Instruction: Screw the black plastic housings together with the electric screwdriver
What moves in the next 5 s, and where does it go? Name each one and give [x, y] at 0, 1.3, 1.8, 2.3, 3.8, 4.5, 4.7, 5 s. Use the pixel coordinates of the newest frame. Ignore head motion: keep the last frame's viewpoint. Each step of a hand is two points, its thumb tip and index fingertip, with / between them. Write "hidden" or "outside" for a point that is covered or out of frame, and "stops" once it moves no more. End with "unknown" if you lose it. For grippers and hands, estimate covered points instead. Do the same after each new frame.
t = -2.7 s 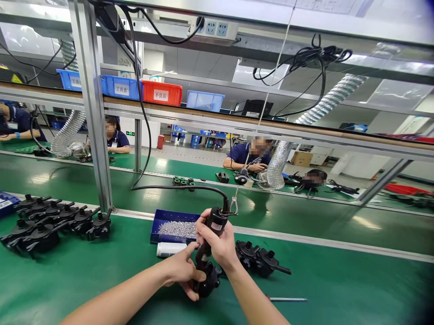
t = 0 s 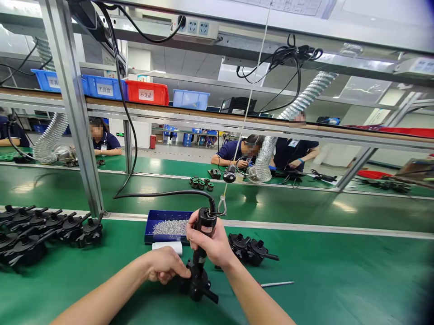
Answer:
left hand: [220, 275]/[208, 272] [221, 267]/[215, 260] unknown
right hand: [212, 228]/[215, 223] [213, 225]/[217, 220] [210, 222]/[215, 218] [210, 221]/[216, 219] [219, 219]/[222, 219] [220, 220]/[224, 219] [217, 222]/[221, 221] [215, 224]/[219, 223]

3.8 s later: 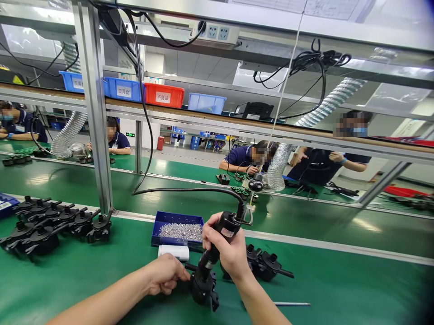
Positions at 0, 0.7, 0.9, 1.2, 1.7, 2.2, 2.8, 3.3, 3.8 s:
black electric screwdriver: [217, 244] [218, 245] [217, 243] [216, 244] [216, 242] [218, 246] [216, 244] [216, 241] [228, 241]
black plastic housing: [203, 288] [207, 288] [209, 286] [209, 285] [201, 283] [203, 281] [206, 272] [206, 277] [194, 274]
left hand: [216, 278]/[213, 274] [230, 283]/[212, 275] [231, 282]/[212, 275] [230, 282]/[213, 275] [239, 309]/[226, 251] [240, 302]/[234, 254] [243, 298]/[240, 272] [241, 298]/[238, 273] [229, 291]/[222, 249]
right hand: [231, 223]/[234, 224] [233, 225]/[235, 224] [230, 226]/[232, 226] [227, 229]/[231, 227] [228, 227]/[231, 226] [231, 230]/[234, 228] [223, 231]/[229, 232] [225, 230]/[230, 230] [241, 227]/[245, 226]

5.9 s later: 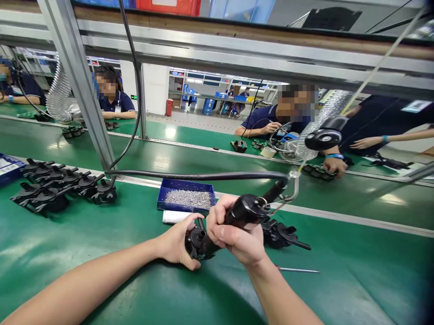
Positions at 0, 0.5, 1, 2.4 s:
black electric screwdriver: [233, 223] [234, 212] [226, 205] [225, 209]
black plastic housing: [198, 243] [199, 247] [204, 248] [205, 256]
left hand: [226, 266]/[233, 222] [230, 282]/[232, 220] [233, 283]/[235, 223] [232, 284]/[238, 231]
right hand: [239, 225]/[247, 220] [244, 204]/[250, 201] [234, 193]/[241, 192] [231, 196]/[238, 196]

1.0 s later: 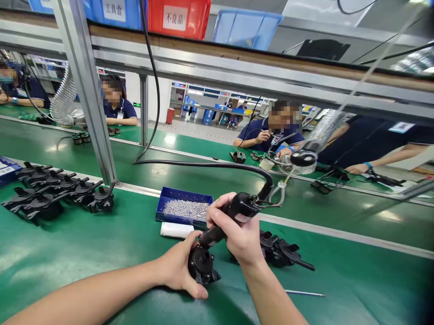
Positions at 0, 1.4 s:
black plastic housing: [202, 265] [203, 273]
left hand: [233, 306]/[235, 237] [232, 307]/[238, 246]

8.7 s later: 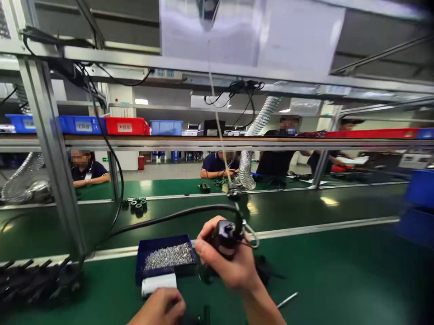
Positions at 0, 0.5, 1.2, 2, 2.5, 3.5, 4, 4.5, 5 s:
black electric screwdriver: [222, 244] [240, 247] [239, 243] [238, 247] [235, 250] [208, 234] [207, 234] [201, 254] [188, 265]
right hand: [222, 237]/[227, 237] [234, 234]/[242, 234] [232, 238]/[239, 234] [231, 241]/[236, 238] [229, 244]/[232, 239] [209, 247]/[215, 235] [209, 247]/[215, 235] [208, 239]/[214, 236] [192, 249]/[198, 246]

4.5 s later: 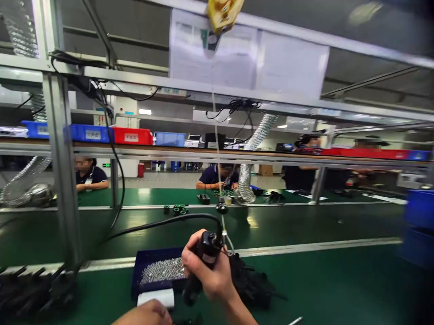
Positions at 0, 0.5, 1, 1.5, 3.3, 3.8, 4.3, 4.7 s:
black electric screwdriver: [202, 264] [188, 276] [181, 282] [184, 275] [185, 277] [196, 262] [175, 273] [193, 268]
left hand: outside outside outside outside [199, 287]/[198, 282] [199, 268]/[194, 265] [194, 276]/[191, 281] outside
right hand: [209, 248]/[215, 246] [193, 258]/[199, 256] [189, 264]/[192, 252] [222, 247]/[197, 247] [193, 254]/[194, 249] [202, 242]/[205, 237] [184, 255]/[189, 250] [201, 244]/[205, 241]

